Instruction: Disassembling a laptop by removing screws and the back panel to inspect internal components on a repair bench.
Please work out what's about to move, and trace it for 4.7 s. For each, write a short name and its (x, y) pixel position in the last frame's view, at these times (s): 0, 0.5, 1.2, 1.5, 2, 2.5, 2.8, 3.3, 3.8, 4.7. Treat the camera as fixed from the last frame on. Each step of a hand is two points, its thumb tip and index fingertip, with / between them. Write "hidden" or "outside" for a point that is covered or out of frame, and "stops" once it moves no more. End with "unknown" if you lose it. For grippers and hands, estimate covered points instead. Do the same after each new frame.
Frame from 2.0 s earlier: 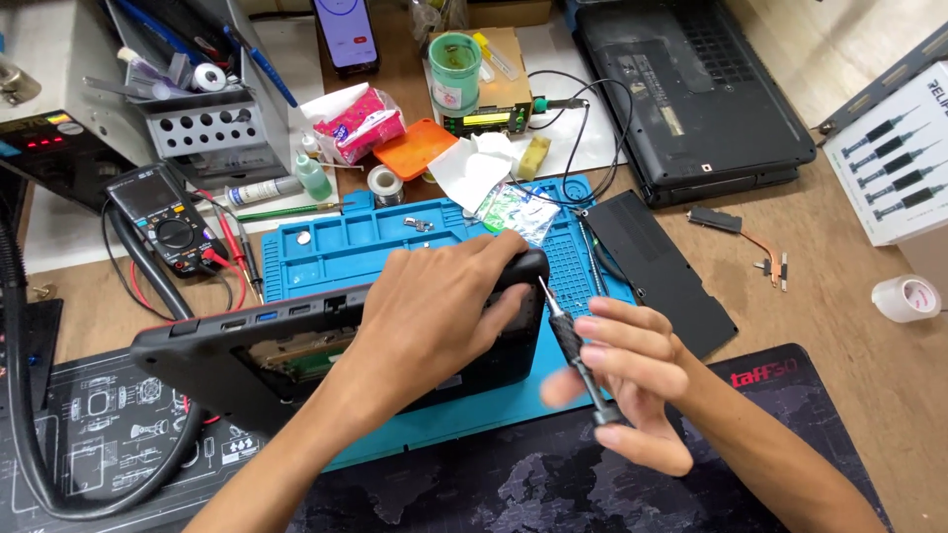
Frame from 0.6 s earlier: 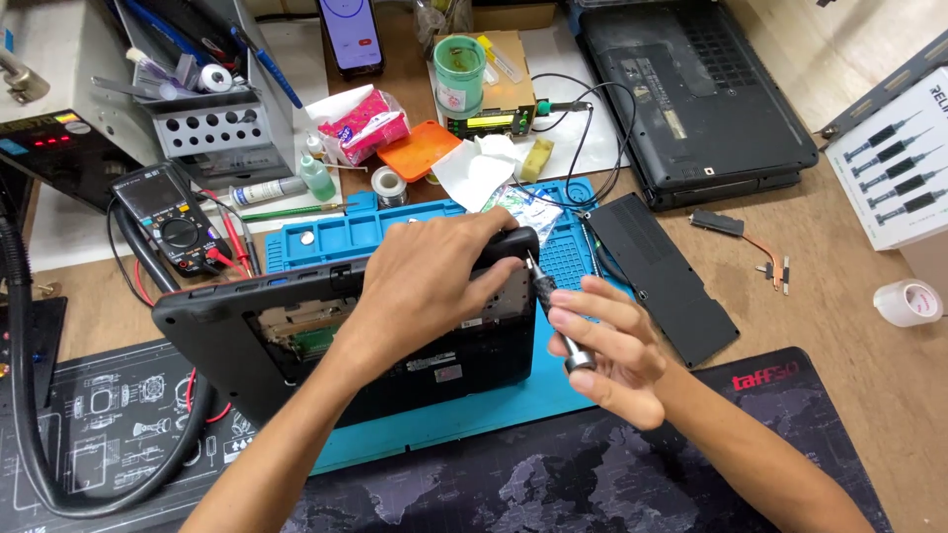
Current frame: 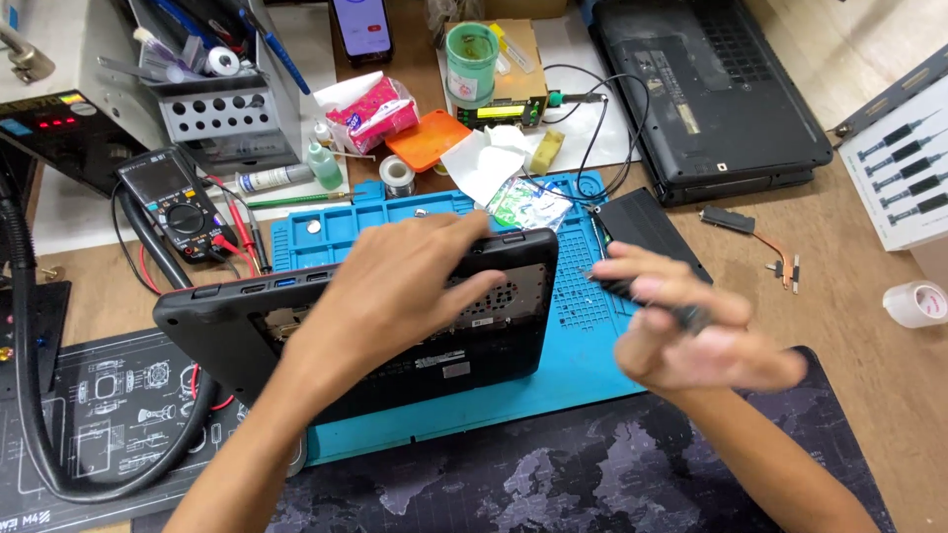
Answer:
black laptop with open bottom compartment: (367, 329) (387, 307) (376, 311) (361, 329) (358, 344) (363, 340) (358, 337) (377, 318) (389, 290) (395, 340)
precision screwdriver: (649, 298) (589, 228) (623, 193) (497, 245) (468, 286) (462, 280) (484, 269) (629, 243) (597, 267) (535, 287)
left hand: (500, 282)/(479, 244) (393, 238)/(352, 220) (384, 270)/(357, 245) (394, 311)/(373, 280) (389, 327)/(396, 311) (381, 313)/(391, 309) (409, 350)/(372, 220) (469, 258)/(451, 214) (290, 217)/(303, 232) (317, 194)/(322, 163)
right hand: (667, 311)/(720, 336) (598, 211)/(621, 205) (661, 190)/(700, 203) (541, 235)/(585, 234) (506, 278)/(552, 275) (498, 273)/(548, 270) (533, 249)/(577, 257) (668, 216)/(698, 205) (578, 235)/(563, 198) (482, 295)/(472, 280)

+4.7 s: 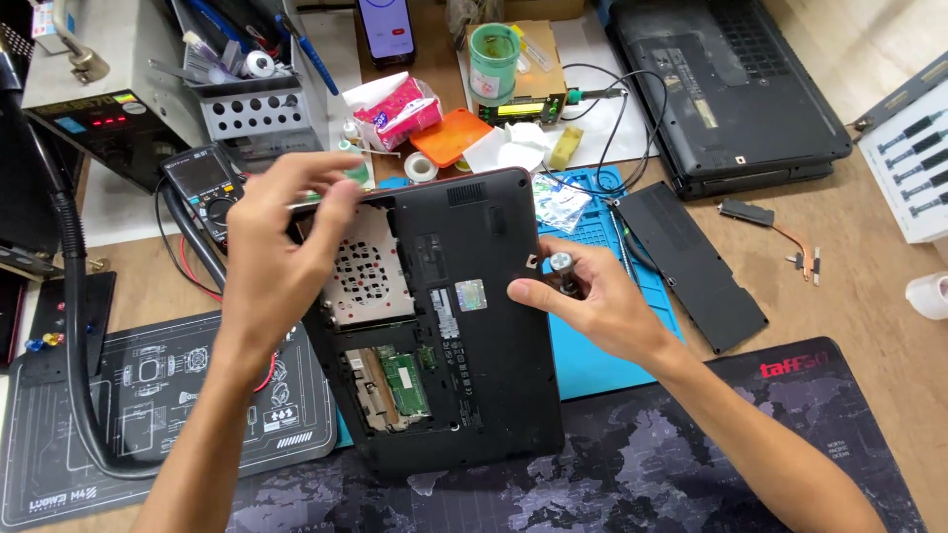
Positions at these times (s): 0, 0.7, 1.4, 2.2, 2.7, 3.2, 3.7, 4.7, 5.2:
black laptop with open bottom compartment: (430, 323) (434, 367) (422, 381) (422, 387) stops
precision screwdriver: (563, 274) (614, 226) (534, 247) (527, 259) (532, 254) (529, 259) (522, 247) (524, 259) (522, 246)
left hand: (360, 184)/(364, 155) (507, 272)/(467, 252) (484, 293)/(448, 274) (488, 295)/(454, 270) (492, 296)/(456, 269) (494, 296)/(459, 271) (495, 297)/(459, 271) (495, 297)/(462, 274) (498, 300)/(466, 274)
right hand: (511, 282)/(501, 267) (602, 222)/(575, 207) (536, 252)/(550, 234) (519, 268)/(541, 264) (514, 253)/(546, 246) (507, 267)/(536, 263) (513, 262)/(528, 233) (516, 272)/(533, 254) (511, 267)/(523, 240)

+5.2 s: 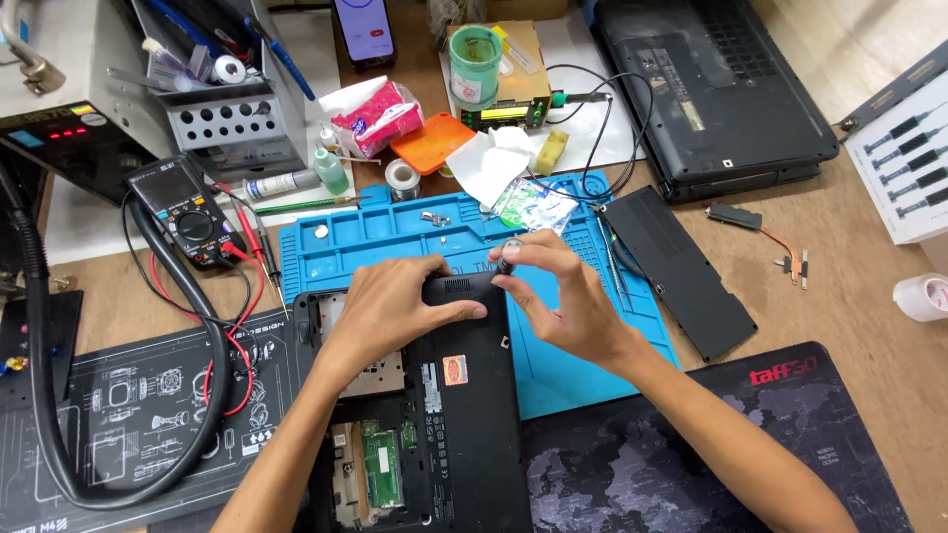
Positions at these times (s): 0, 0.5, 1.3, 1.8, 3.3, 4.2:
black laptop with open bottom compartment: (412, 410) (412, 409) (390, 369) (383, 302) (378, 276) (367, 285)
precision screwdriver: (507, 259) (498, 261) (569, 342) (582, 243) (608, 224) (632, 207)
left hand: (483, 314)/(450, 286) (477, 327)/(448, 285) (329, 215)/(336, 245) (206, 259)/(240, 277) (442, 212)/(392, 185) (444, 258)/(427, 215)
right hand: (496, 280)/(507, 255) (487, 284)/(495, 251) (538, 369)/(532, 371) (523, 254)/(524, 236) (588, 246)/(595, 230) (615, 219)/(636, 198)

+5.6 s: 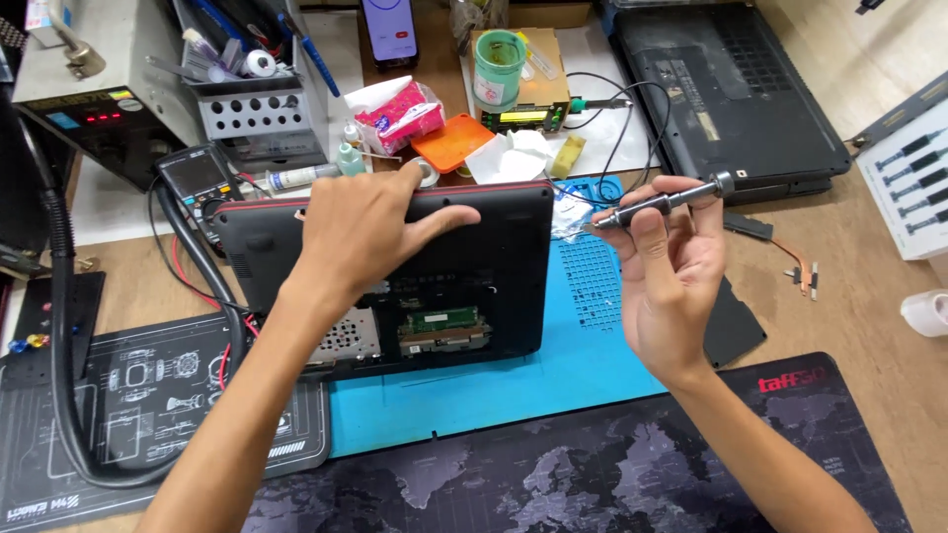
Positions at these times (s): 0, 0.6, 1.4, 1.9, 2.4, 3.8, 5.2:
black laptop with open bottom compartment: (390, 278) (387, 317) (385, 313) (385, 313) (385, 313) (382, 316) (458, 365)
precision screwdriver: (659, 203) (631, 229) (533, 198) (529, 212) (526, 207) (553, 203) (650, 272)
left hand: (474, 222)/(402, 198) (443, 242)/(378, 251) (438, 235)/(391, 242) (439, 240)/(388, 243) (441, 239)/(390, 242) (443, 250)/(393, 242) (360, 319)/(352, 344)
right hand: (647, 213)/(656, 190) (613, 238)/(702, 199) (523, 211)/(554, 195) (520, 218)/(539, 219) (521, 208)/(532, 204) (566, 177)/(576, 160) (598, 291)/(572, 239)

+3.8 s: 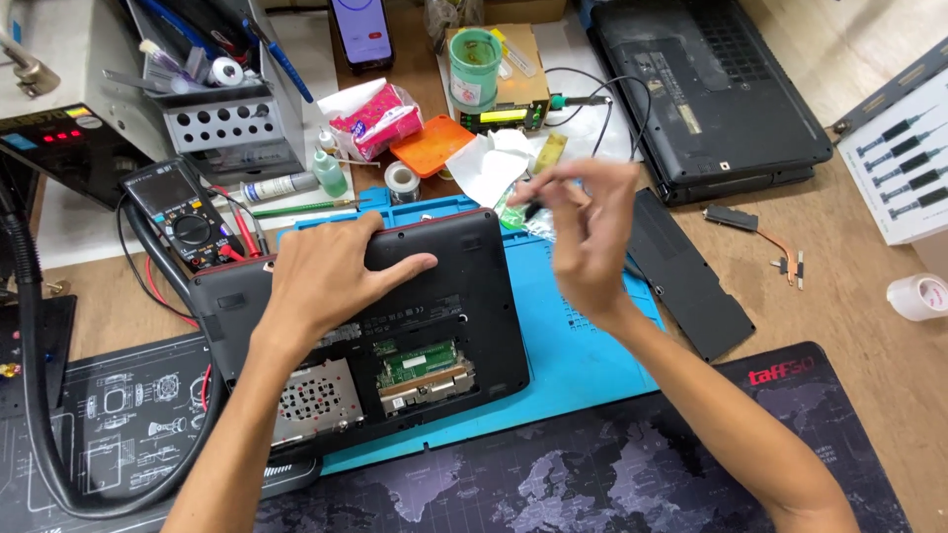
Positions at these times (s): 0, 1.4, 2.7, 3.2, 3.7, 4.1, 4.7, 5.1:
black laptop with open bottom compartment: (366, 329) (444, 377) (432, 388) stops
precision screwdriver: (535, 206) (636, 272) (527, 258) (612, 232) (661, 235) (649, 242) (602, 282) (563, 279)
left hand: (427, 257)/(375, 249) (344, 332)/(337, 357) (376, 311)/(330, 331) (504, 298)/(489, 289) (535, 284)/(549, 280) (549, 276)/(552, 273) (530, 297)/(521, 286) (498, 299)/(487, 287)
right hand: (547, 179)/(556, 162) (584, 294)/(556, 241) (507, 274)/(502, 264) (603, 255)/(590, 217) (632, 255)/(642, 225) (625, 256)/(633, 225) (583, 292)/(593, 270) (546, 288)/(561, 272)

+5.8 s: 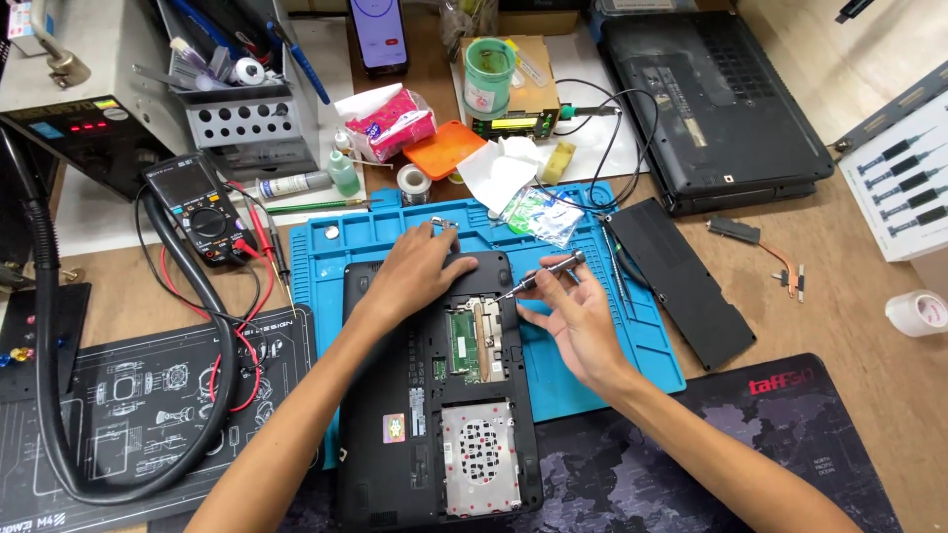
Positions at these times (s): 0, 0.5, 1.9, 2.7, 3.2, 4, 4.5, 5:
black laptop with open bottom compartment: (437, 385) (432, 386) (406, 406) (405, 407) (408, 405) (398, 402) (383, 365) (431, 341)
precision screwdriver: (542, 275) (544, 273) (515, 292) (515, 282) (509, 281) (556, 292) (558, 352) (566, 239)
left hand: (474, 261)/(455, 253) (478, 247)/(451, 262) (462, 276)/(420, 285) (463, 274)/(421, 283) (464, 276)/(423, 285) (419, 258)/(387, 272) (316, 218)/(305, 248) (298, 273)/(298, 274)
right hand: (542, 273)/(545, 262) (545, 269)/(548, 257) (496, 307)/(523, 316) (503, 290)/(516, 296) (497, 286)/(511, 294) (542, 302)/(526, 267) (523, 384)/(524, 377) (534, 252)/(534, 241)

